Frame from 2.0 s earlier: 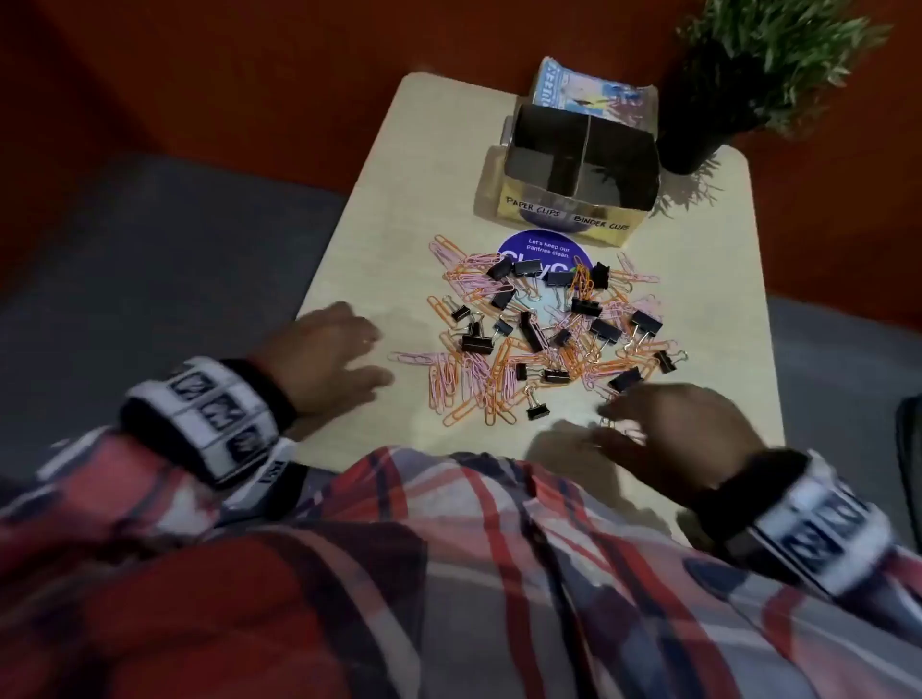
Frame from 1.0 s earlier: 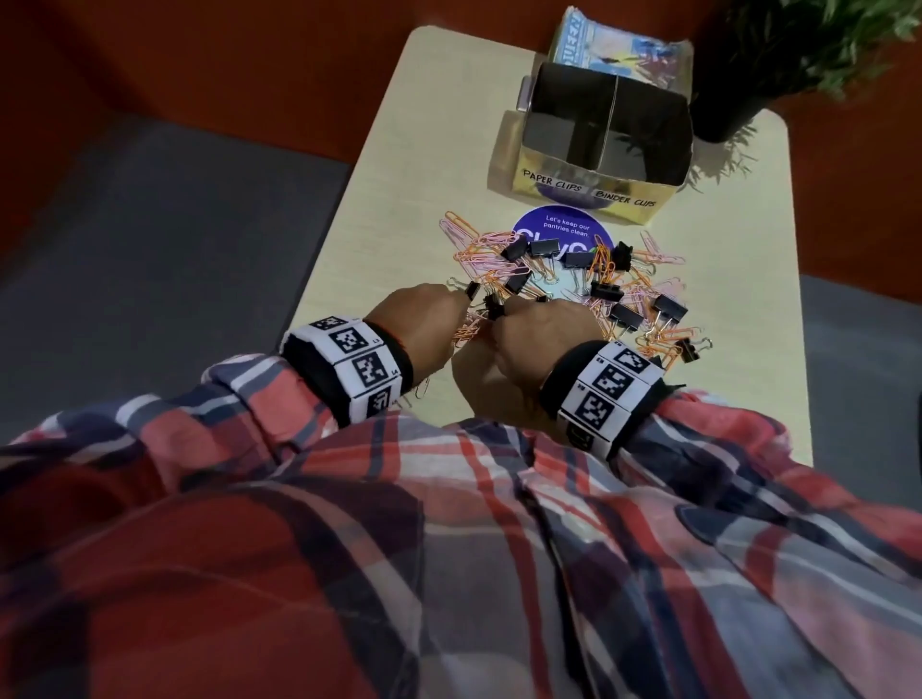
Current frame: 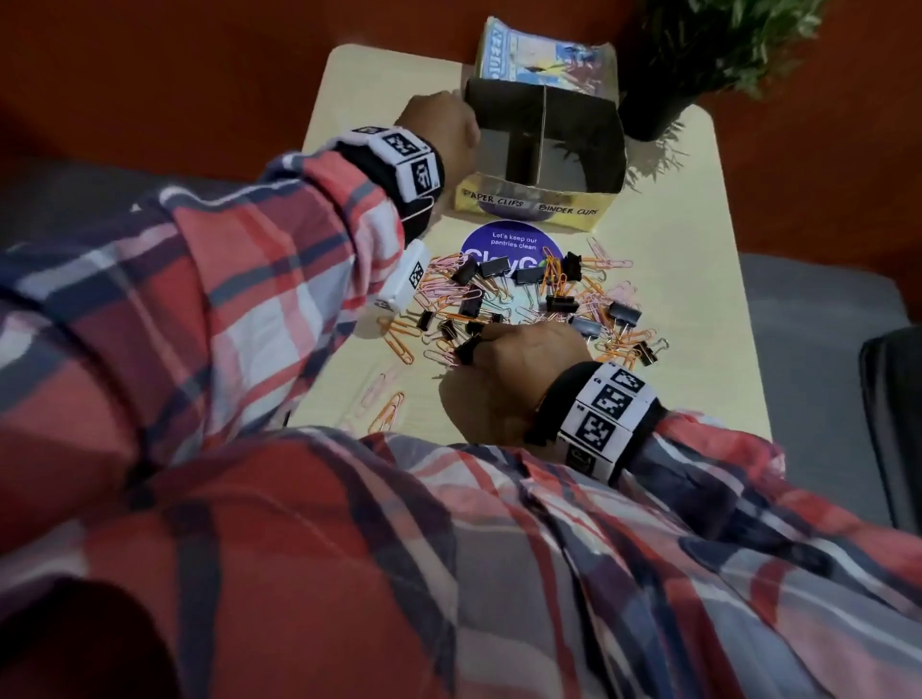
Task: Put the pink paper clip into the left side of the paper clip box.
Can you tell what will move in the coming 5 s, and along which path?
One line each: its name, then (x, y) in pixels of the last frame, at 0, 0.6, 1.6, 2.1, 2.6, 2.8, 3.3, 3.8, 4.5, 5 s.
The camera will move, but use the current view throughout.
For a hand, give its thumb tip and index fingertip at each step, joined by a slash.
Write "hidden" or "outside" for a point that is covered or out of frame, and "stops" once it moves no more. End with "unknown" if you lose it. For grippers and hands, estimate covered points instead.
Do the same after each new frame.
small bunch of pink and orange paper clips: hidden (515, 321) (499, 177) hidden hidden hidden hidden hidden hidden hidden
small bunch of pink and orange paper clips: (386, 414) (386, 414) (414, 381) (427, 365) (421, 330) (444, 272) (510, 141) hidden hidden hidden
bunch of pink paper clips: hidden hidden hidden hidden hidden hidden hidden hidden (541, 335) (555, 168)
left hand: (473, 146)/(478, 142) (382, 436)/(402, 372) (431, 364)/(426, 342) (420, 360)/(424, 355) (413, 337)/(425, 339) (434, 277)/(443, 273) (504, 132)/(513, 140) (428, 322)/(414, 291) (444, 394)/(468, 362) (469, 400)/(495, 380)
right hand: (473, 366)/(469, 358) (508, 311)/(509, 318) (509, 161)/(514, 169) (502, 413)/(492, 377) (504, 390)/(497, 376) (503, 393)/(502, 379) (479, 358)/(489, 361) (457, 356)/(508, 358) (536, 327)/(537, 335) (551, 139)/(562, 156)

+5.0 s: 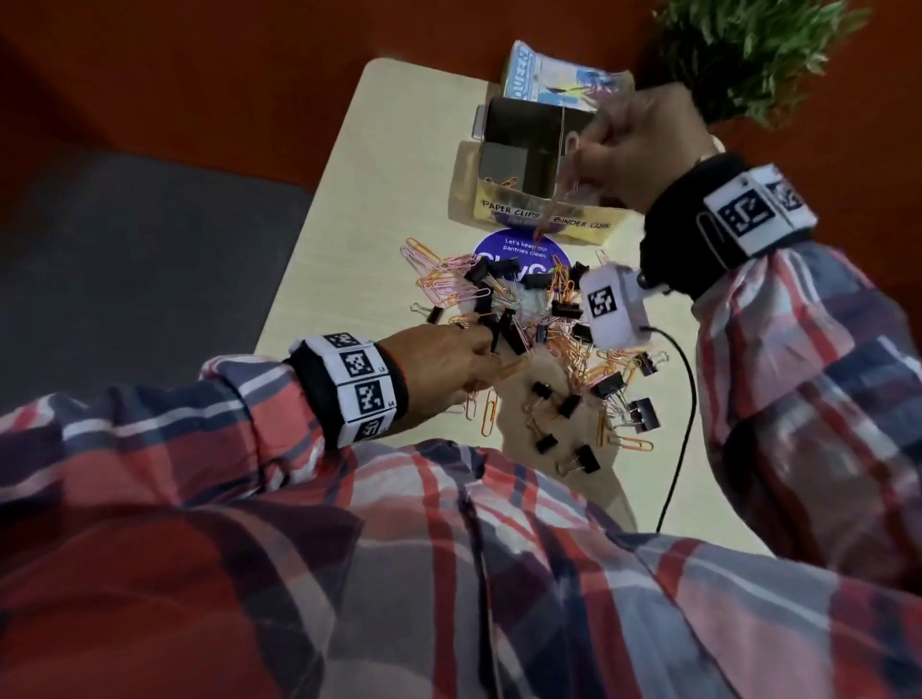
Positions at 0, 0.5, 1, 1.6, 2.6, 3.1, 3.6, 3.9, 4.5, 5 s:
small bunch of pink paper clips: hidden hidden (461, 375) (462, 221) (514, 178) hidden hidden hidden hidden hidden
left hand: (471, 394)/(498, 377) (471, 390)/(490, 375) (464, 380)/(456, 371) (460, 229)/(453, 219) (501, 192)/(496, 184) (442, 401)/(434, 361) (435, 383)/(435, 375) (432, 381)/(437, 379) (426, 380)/(427, 377) (427, 370)/(417, 366)
right hand: (565, 149)/(573, 165) (521, 136)/(520, 141) (521, 325)/(525, 342) (464, 388)/(465, 353) (470, 366)/(464, 373) (485, 370)/(485, 355) (469, 383)/(485, 375) (477, 377)/(477, 363) (501, 273)/(507, 285) (518, 160)/(514, 169)

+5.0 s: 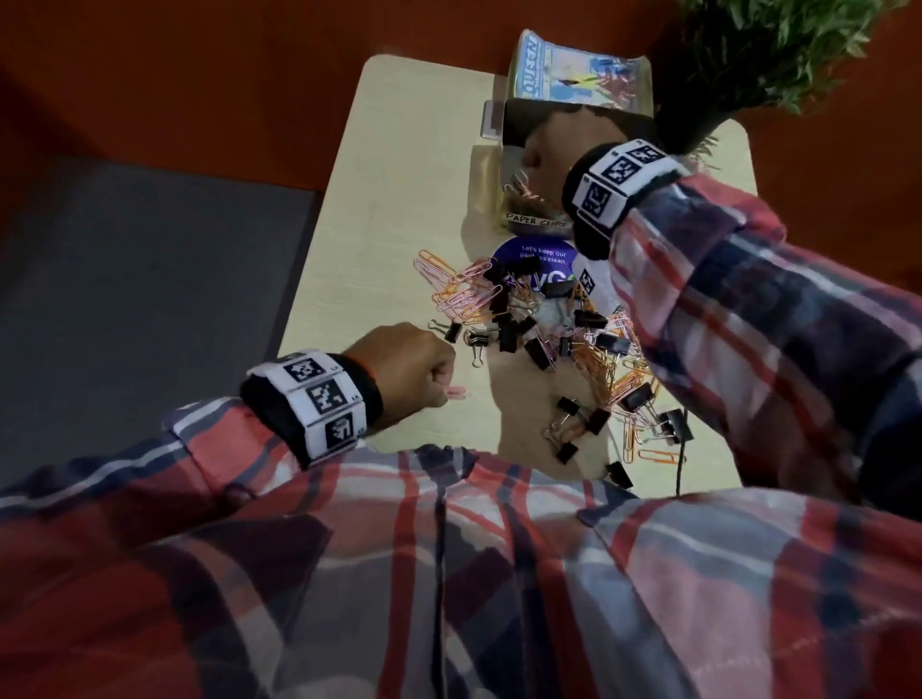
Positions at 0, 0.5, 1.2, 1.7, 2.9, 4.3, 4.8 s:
few pink and orange paper clips: (454, 391) (539, 143) (531, 183) hidden hidden hidden hidden
bunch of orange paper clips: hidden hidden hidden hidden (586, 322) (567, 120) (540, 183)
large bunch of pink paper clips: (457, 285) (457, 285) (457, 285) (476, 286) (473, 312) stops
left hand: (449, 391)/(439, 389) (525, 138)/(526, 137) (532, 151)/(534, 128) (484, 313)/(475, 267) (472, 316)/(461, 312) (473, 316)/(471, 303) (469, 317)/(452, 317)
right hand: (534, 163)/(530, 172) (598, 333)/(601, 337) (577, 358)/(569, 352) (566, 353)/(578, 349) (598, 330)/(608, 333) (582, 113)/(576, 124) (570, 162)/(565, 176)

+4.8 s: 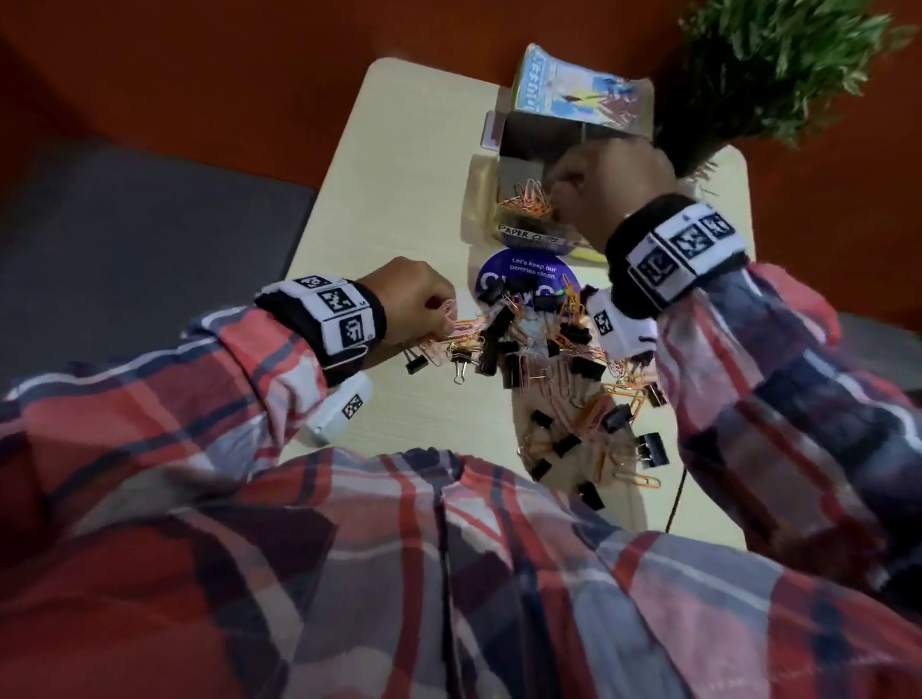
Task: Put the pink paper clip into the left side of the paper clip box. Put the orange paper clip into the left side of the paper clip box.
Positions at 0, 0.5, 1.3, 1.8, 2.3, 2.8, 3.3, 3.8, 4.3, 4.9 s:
large bunch of pink paper clips: (451, 320) (509, 218) (537, 198) (528, 196) hidden hidden hidden hidden hidden hidden
bunch of pink and orange paper clips: hidden hidden hidden hidden (554, 375) (599, 264) (562, 227) (529, 194) hidden hidden
small bunch of orange paper clips: hidden (441, 335) (441, 335) (441, 335) (450, 338) (446, 331) (447, 333) (446, 304) (543, 196) (531, 201)
left hand: (452, 326)/(435, 326) (505, 224)/(507, 220) (542, 186)/(538, 173) (438, 307)/(435, 288) (435, 337)/(441, 330) (431, 328)/(444, 322) (428, 332)/(441, 332) (441, 307)/(449, 302) (533, 187)/(545, 175) (391, 374)/(401, 348)
right hand: (561, 179)/(556, 193) (561, 384)/(584, 390) (569, 398)/(571, 396) (561, 396)/(558, 394) (563, 382)/(575, 382) (595, 254)/(608, 253) (527, 167)/(523, 153) (578, 329)/(598, 348) (530, 391)/(517, 374) (540, 400)/(521, 384)

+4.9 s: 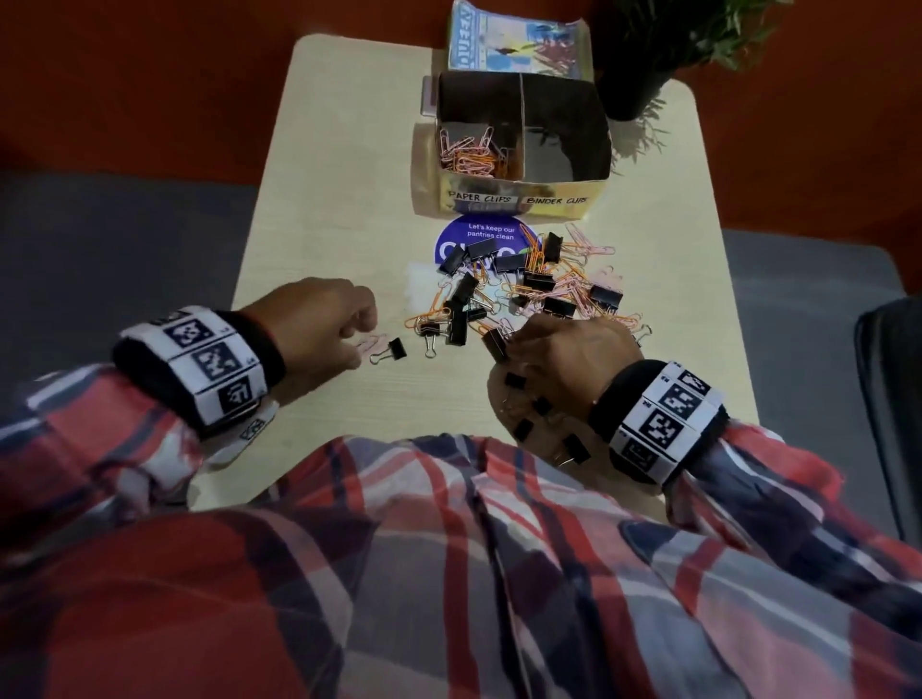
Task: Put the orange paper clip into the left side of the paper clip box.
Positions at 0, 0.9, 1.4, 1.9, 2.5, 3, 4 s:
pink paper clips: (370, 344) (438, 315) (434, 310) hidden hidden (439, 258) hidden
left hand: (360, 358)/(367, 330) (439, 313)/(442, 302) (434, 308)/(437, 293) (445, 295)/(443, 281) (439, 293)/(439, 288) (435, 260)/(437, 262) (504, 262)/(497, 248)
right hand: (512, 362)/(493, 349) (521, 331)/(535, 331) (496, 347)/(493, 324) (507, 323)/(517, 305) (496, 321)/(510, 297) (493, 324)/(516, 314) (585, 240)/(561, 239)

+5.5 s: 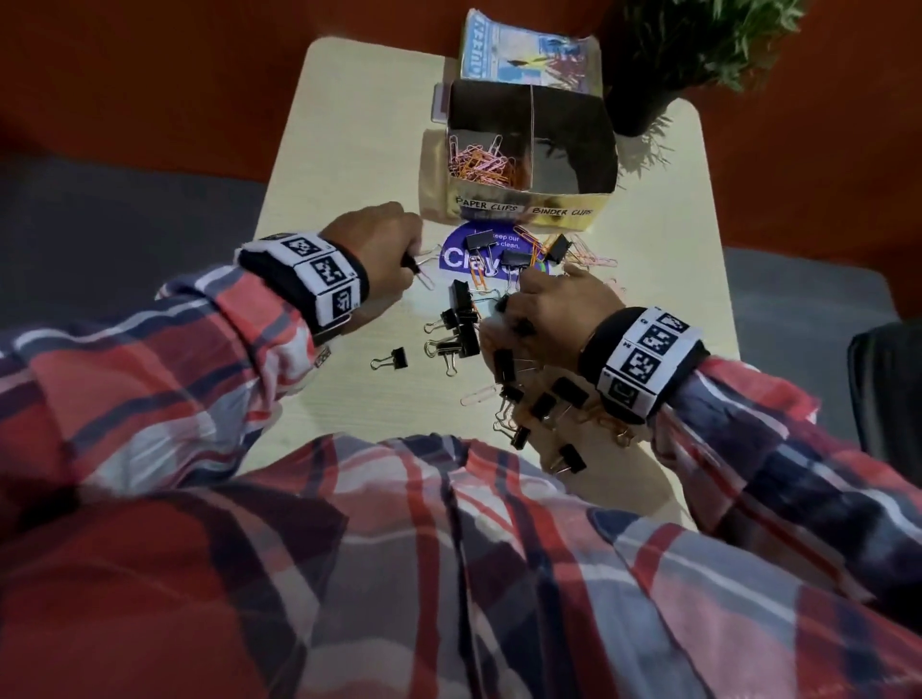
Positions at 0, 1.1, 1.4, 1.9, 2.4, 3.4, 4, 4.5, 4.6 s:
orange paper clip: hidden hidden (472, 292) (473, 308) (473, 304) (483, 326) (505, 325) (495, 317) (495, 316)
pink paper clip: hidden (482, 330) (482, 330) (482, 330) (482, 330) (492, 325) (513, 332) stops
left hand: (411, 265)/(416, 252) (471, 284)/(489, 274) (458, 316)/(466, 277) (452, 302)/(456, 304) (464, 301)/(479, 295) (476, 326)/(482, 318) (502, 331)/(506, 326) (494, 335)/(497, 335) (497, 334)/(497, 333)
right hand: (503, 328)/(512, 317) (513, 365)/(524, 318) (520, 343)/(524, 318) (514, 333)/(527, 329) (511, 318)/(546, 325) (546, 318)/(561, 337) (533, 327)/(545, 342) (531, 324)/(543, 339) (536, 323)/(544, 334)

